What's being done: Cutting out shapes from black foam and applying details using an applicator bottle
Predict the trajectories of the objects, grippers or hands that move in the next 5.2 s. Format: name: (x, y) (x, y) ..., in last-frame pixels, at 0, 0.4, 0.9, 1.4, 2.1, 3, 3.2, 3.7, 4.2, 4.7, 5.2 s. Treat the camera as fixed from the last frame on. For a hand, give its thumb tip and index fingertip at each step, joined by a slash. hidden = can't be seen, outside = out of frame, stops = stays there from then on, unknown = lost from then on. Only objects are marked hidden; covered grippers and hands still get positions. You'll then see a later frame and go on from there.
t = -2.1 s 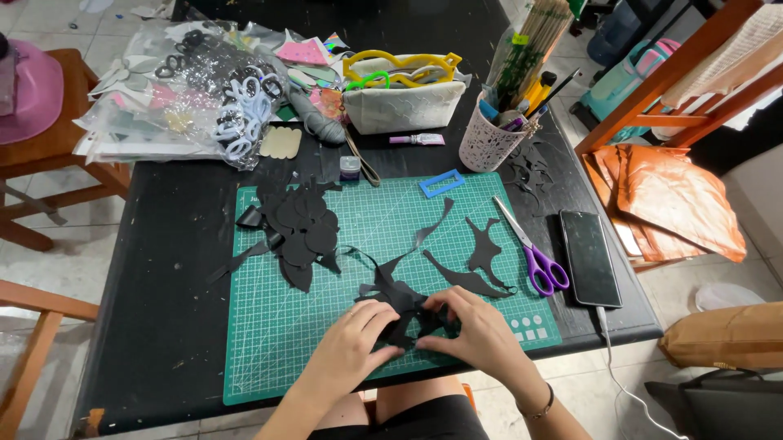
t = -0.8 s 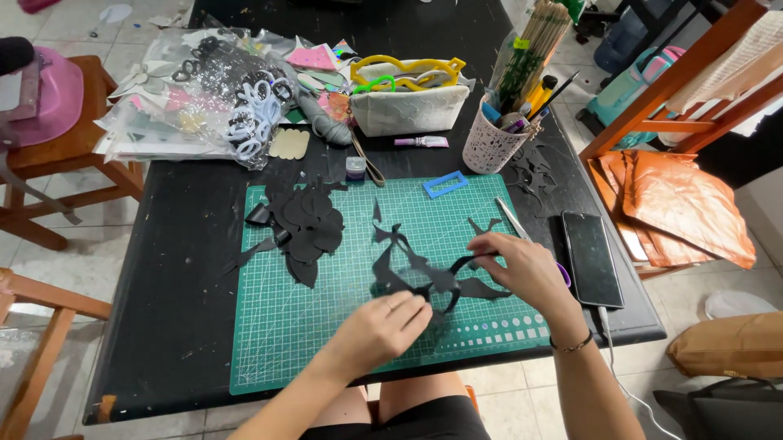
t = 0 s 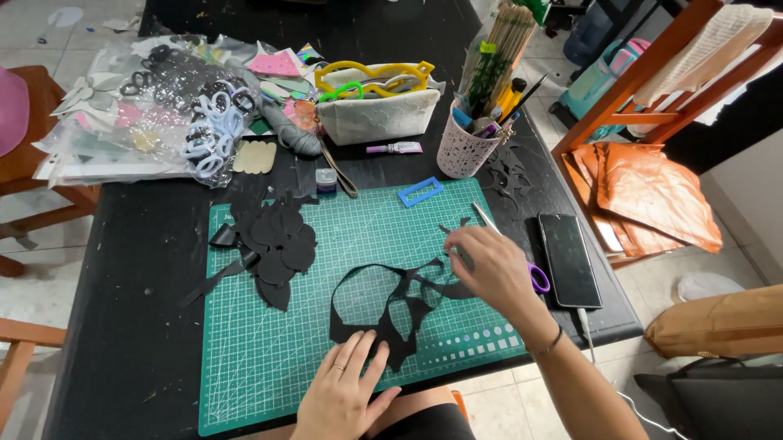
large black foam scrap with cut-out holes: (389, 324) (384, 323) (380, 340) stops
blue rectangular template: (421, 192) (414, 195) (408, 245) (408, 245) (407, 242) (383, 319) stops
white pencil: hidden hidden hidden hidden (488, 281) (541, 291) (555, 291) (457, 394) (396, 254) (417, 278) (402, 283)
small purple pencil sharpener with clear lid: (327, 181) (327, 181) (327, 181) (327, 181) (327, 181) (327, 181) (324, 182) (370, 234) (389, 268) (375, 277) (387, 286)
left hand: (399, 389)/(387, 347) (402, 389)/(382, 340) (444, 409)/(428, 329) (413, 378)/(404, 348) (402, 254)/(388, 234) (373, 269)/(348, 248) (340, 190)/(303, 163) (389, 247)/(377, 242) (403, 298)/(386, 277) (394, 291)/(374, 278) (398, 305)/(389, 301)
right hand: (454, 251)/(448, 248) (443, 186)/(428, 190) (439, 211)/(437, 197) (509, 121)/(496, 121) (540, 276)/(530, 270) (569, 283)/(560, 276) (550, 309)/(534, 305) (458, 398)/(426, 369) (384, 278)/(390, 258) (439, 274)/(431, 268) (430, 267)/(423, 277)

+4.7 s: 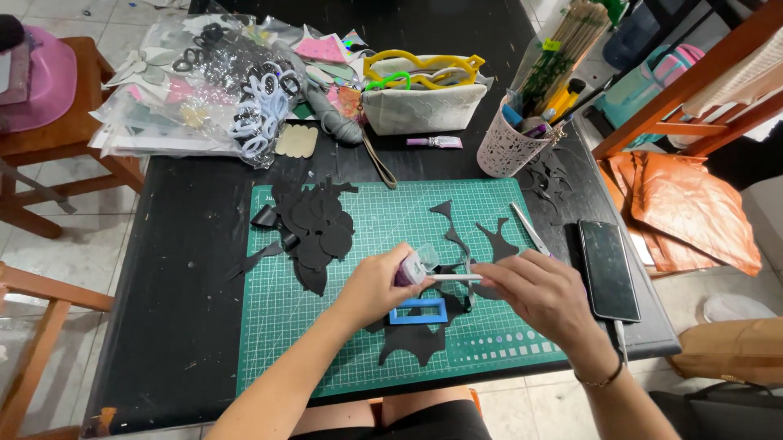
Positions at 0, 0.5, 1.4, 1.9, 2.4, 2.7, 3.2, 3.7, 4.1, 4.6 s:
white pencil: (459, 277) (446, 281) (448, 280) (448, 275) (453, 297) (467, 303) (489, 313) (492, 308) (494, 304) (488, 242)
small purple pencil sharpener with clear lid: (411, 271) (423, 282) (426, 282) (428, 278) (445, 288) (456, 296) (404, 224) (390, 185) (407, 206) (447, 267)
left hand: (430, 288)/(409, 273) (434, 302)/(423, 297) (442, 304)/(438, 271) (442, 291)/(445, 261) (439, 291)/(461, 268) (447, 298)/(473, 291) (412, 236)/(418, 208) (409, 188)/(391, 171) (434, 215)/(412, 193) (464, 288)/(449, 266)
right hand: (482, 275)/(474, 268) (477, 267)/(467, 277) (468, 274)/(469, 268) (466, 266)/(460, 265) (457, 295)/(470, 321) (464, 300)/(483, 326) (484, 295)/(500, 322) (494, 307)/(496, 333) (495, 311)/(487, 325) (463, 240)/(461, 244)

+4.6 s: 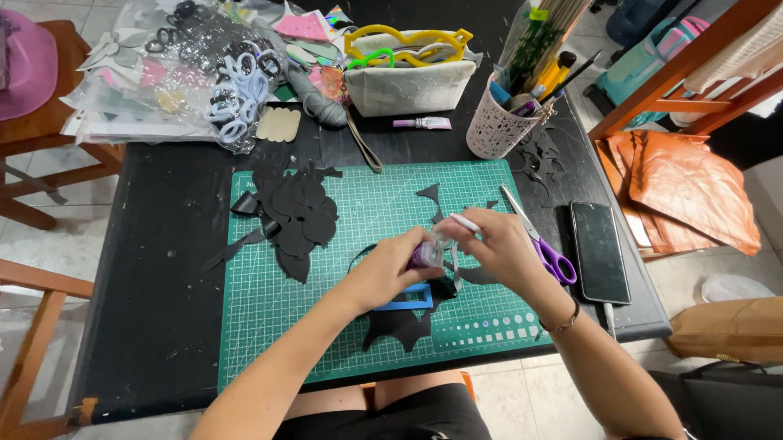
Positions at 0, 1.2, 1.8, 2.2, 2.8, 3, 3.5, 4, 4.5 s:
blue rectangular template: (407, 298) (407, 298) (407, 298) (407, 298) (407, 298) (407, 298) (407, 298) (395, 295) (357, 312)
white pencil: (469, 226) (445, 269) (449, 294) (454, 301) (468, 282) (470, 281) (502, 305) (441, 300) (405, 318)
small purple pencil sharpener with clear lid: (427, 253) (439, 259) (435, 291) (448, 293) (349, 164) (340, 128) (342, 141) (337, 148) (337, 148)
left hand: (444, 274)/(431, 252) (427, 245)/(422, 251) (447, 316)/(425, 298) (428, 296)/(441, 282) (368, 171)/(350, 153) (357, 129)/(335, 122) (360, 146)/(339, 118) (365, 364)/(361, 343) (365, 336)/(351, 298)
right hand: (442, 225)/(442, 229) (452, 269)/(446, 284) (458, 299)/(467, 291) (452, 295)/(473, 326) (468, 271)/(485, 307) (477, 279)/(456, 248) (480, 282)/(478, 284) (419, 311)/(429, 290) (383, 327)/(397, 307)

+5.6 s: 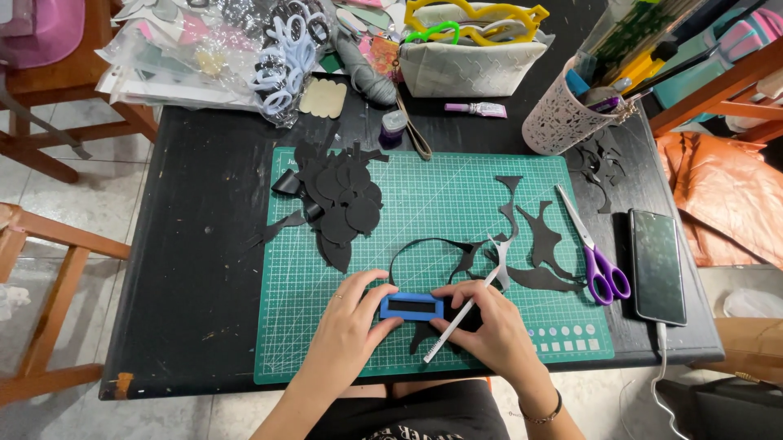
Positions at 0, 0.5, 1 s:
white pencil: (460, 315) (462, 315) (529, 308)
right hand: (435, 322)/(459, 310) (434, 323)/(459, 309) (497, 301)/(466, 302)

